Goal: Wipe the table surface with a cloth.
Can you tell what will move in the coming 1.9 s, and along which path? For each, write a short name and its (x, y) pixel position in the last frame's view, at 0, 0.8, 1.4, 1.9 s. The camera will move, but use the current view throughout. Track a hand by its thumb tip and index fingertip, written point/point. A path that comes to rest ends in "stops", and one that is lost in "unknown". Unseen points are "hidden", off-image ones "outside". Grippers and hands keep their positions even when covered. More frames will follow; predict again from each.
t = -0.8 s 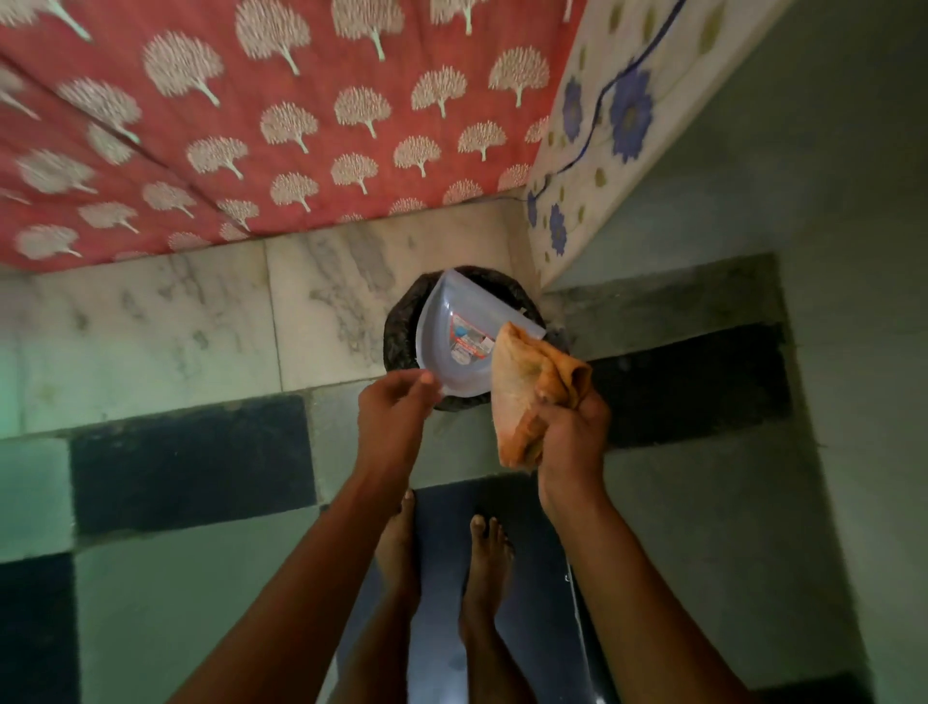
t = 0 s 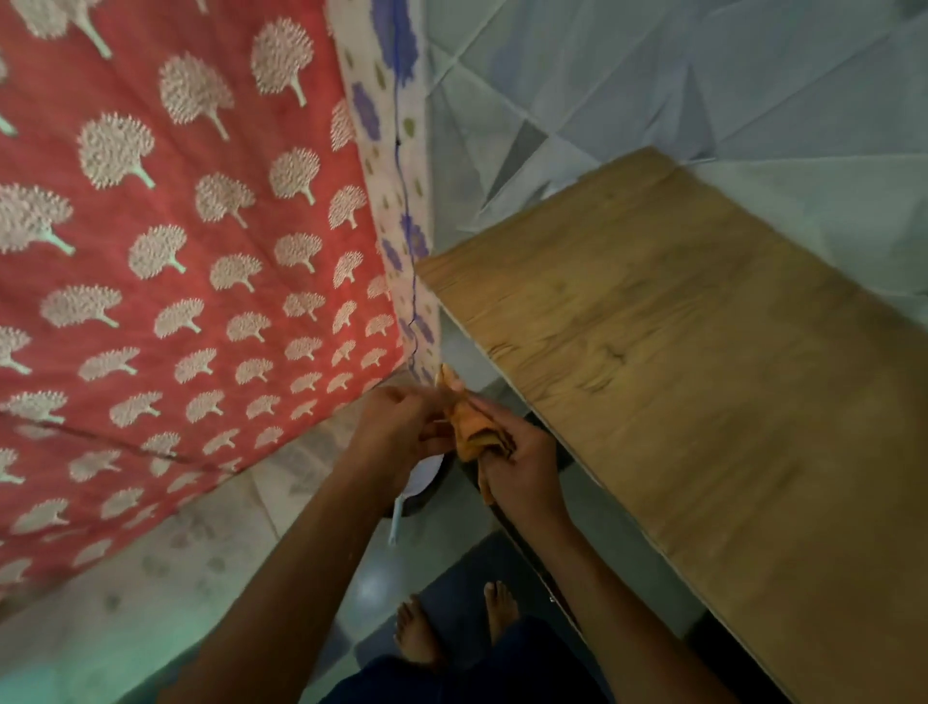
orange cloth: (471, 427) (693, 321) (645, 327) (657, 327)
left hand: (458, 392)/(456, 402) (690, 294)/(675, 292) (631, 294)/(630, 284) (654, 313)/(661, 298)
right hand: (475, 438)/(466, 391) (734, 321)/(698, 316) (657, 338)/(662, 337) (664, 341)/(673, 331)

